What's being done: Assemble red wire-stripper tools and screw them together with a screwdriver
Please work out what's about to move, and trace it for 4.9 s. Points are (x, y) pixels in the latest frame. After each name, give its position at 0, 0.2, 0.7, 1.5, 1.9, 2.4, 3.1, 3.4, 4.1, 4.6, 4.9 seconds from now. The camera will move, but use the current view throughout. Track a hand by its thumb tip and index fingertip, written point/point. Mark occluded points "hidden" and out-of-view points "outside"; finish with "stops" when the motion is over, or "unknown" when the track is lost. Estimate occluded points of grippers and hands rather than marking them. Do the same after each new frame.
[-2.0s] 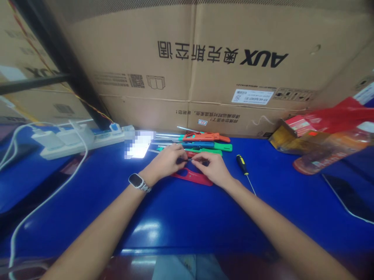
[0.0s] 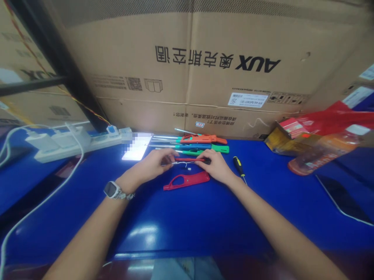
red plastic housing half: (189, 159) (192, 154) (188, 161) (183, 167) stops
metal tube with wired mechanism: (176, 163) (177, 160) (171, 145) (175, 152) (173, 155) (171, 159) (172, 159) (171, 162) stops
left hand: (173, 164)/(179, 159) (174, 161)/(178, 159) (174, 146)/(178, 139) (175, 154)/(178, 152) (169, 158)/(171, 157) (169, 162)/(172, 161) (169, 162)/(172, 160) (171, 163)/(172, 162) (177, 162)/(181, 164) stops
right hand: (196, 161)/(196, 162) (201, 154)/(200, 155) (200, 163)/(198, 165) (194, 159)/(190, 155) (194, 165)/(189, 158) (193, 165)/(189, 159) (192, 161)/(190, 160) (191, 163)/(188, 163) (195, 165)/(191, 161) (194, 163)/(191, 162) (193, 164)/(189, 162)

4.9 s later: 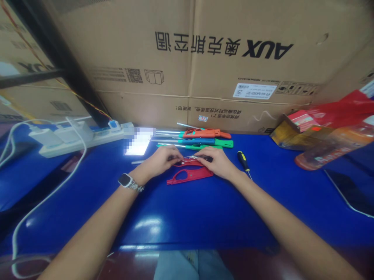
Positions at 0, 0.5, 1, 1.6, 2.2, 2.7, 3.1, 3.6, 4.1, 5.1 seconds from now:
left hand: (180, 159)/(184, 161) (183, 165)/(186, 165) (182, 165)/(185, 165) (182, 165)/(186, 165) (182, 166)/(185, 165) (182, 166)/(186, 165) (181, 166)/(183, 161) (173, 159)/(178, 160) (175, 156)/(180, 156) (171, 158)/(175, 160)
right hand: (197, 159)/(192, 157) (196, 159)/(192, 157) (195, 160)/(191, 159) (192, 162)/(191, 159) (194, 163)/(192, 162) (192, 163)/(188, 162) (195, 165)/(189, 161) stops

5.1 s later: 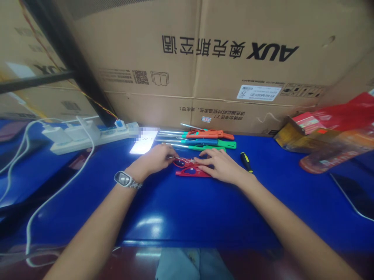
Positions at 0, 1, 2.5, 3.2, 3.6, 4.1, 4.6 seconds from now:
left hand: (174, 157)/(178, 160) (173, 158)/(177, 158) (188, 163)/(192, 163) (183, 165)/(188, 164) (184, 165)/(188, 165) (186, 163)/(188, 163) (186, 162)/(188, 163)
right hand: (199, 166)/(193, 161) (199, 167)/(193, 161) (199, 167)/(192, 162) (193, 171)/(193, 170) (191, 166)/(193, 167) (194, 158)/(192, 161) (192, 159)/(190, 160)

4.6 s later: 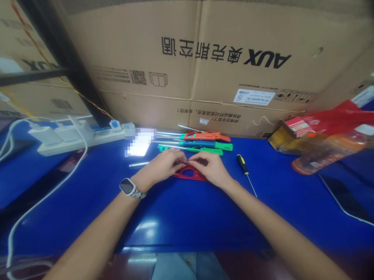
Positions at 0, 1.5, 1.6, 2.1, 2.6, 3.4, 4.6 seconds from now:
left hand: (184, 164)/(186, 165) (185, 165)/(190, 165) (186, 165)/(190, 167) (183, 169)/(188, 172) (184, 168)/(191, 169) (182, 166)/(182, 169) (172, 170)/(177, 161)
right hand: (190, 162)/(188, 162) (194, 166)/(190, 163) (195, 166)/(190, 163) (197, 168)/(189, 164) (198, 169)/(190, 162) (199, 169)/(190, 163) (193, 170)/(186, 159)

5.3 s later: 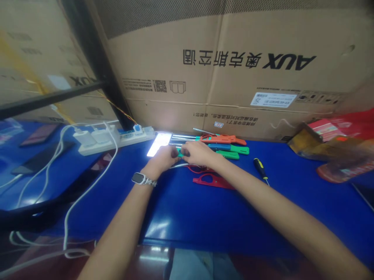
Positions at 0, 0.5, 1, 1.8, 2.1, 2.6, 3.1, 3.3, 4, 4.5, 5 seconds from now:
metal tube with wired mechanism: (178, 166) (178, 166) (191, 164) hidden hidden hidden (156, 172) (155, 172) (194, 169) stops
small teal plastic trigger: (180, 154) (199, 153) (209, 155) (204, 163) (204, 163) (204, 163) (204, 164) (204, 164) (207, 159) (203, 159) (203, 161)
left hand: (179, 157)/(178, 158) (196, 152)/(196, 153) (197, 166)/(199, 165) (198, 164)/(198, 167) (197, 167)/(199, 166) (197, 166)/(198, 168) (198, 165)/(198, 168) (198, 166)/(197, 167) (204, 163)/(204, 160) (206, 163)/(201, 157) (201, 160)/(201, 159)
right hand: (184, 157)/(184, 156) (201, 156)/(200, 154) (210, 154)/(211, 156) (206, 162)/(206, 164) (206, 162)/(207, 164) (206, 162)/(207, 164) (206, 164)/(207, 165) (206, 164)/(207, 165) (208, 158)/(208, 161) (206, 160)/(205, 159) (205, 166)/(204, 167)

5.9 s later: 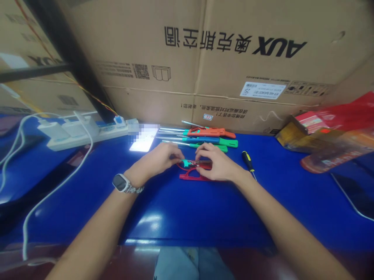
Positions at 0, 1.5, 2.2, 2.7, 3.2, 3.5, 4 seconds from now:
red plastic housing half: (196, 166) (198, 167) (187, 168) stops
metal tube with wired mechanism: (176, 162) hidden hidden hidden (182, 163) (181, 163) (186, 163)
left hand: (180, 160)/(184, 163) (184, 162)/(187, 162) (181, 167)/(183, 169) (182, 167)/(183, 170) (179, 165)/(180, 164) stops
right hand: (197, 170)/(196, 165) (190, 170)/(192, 164) (190, 164)/(191, 163) (192, 163)/(193, 167) (191, 164)/(189, 159) (190, 164)/(188, 165) (190, 164)/(190, 166)

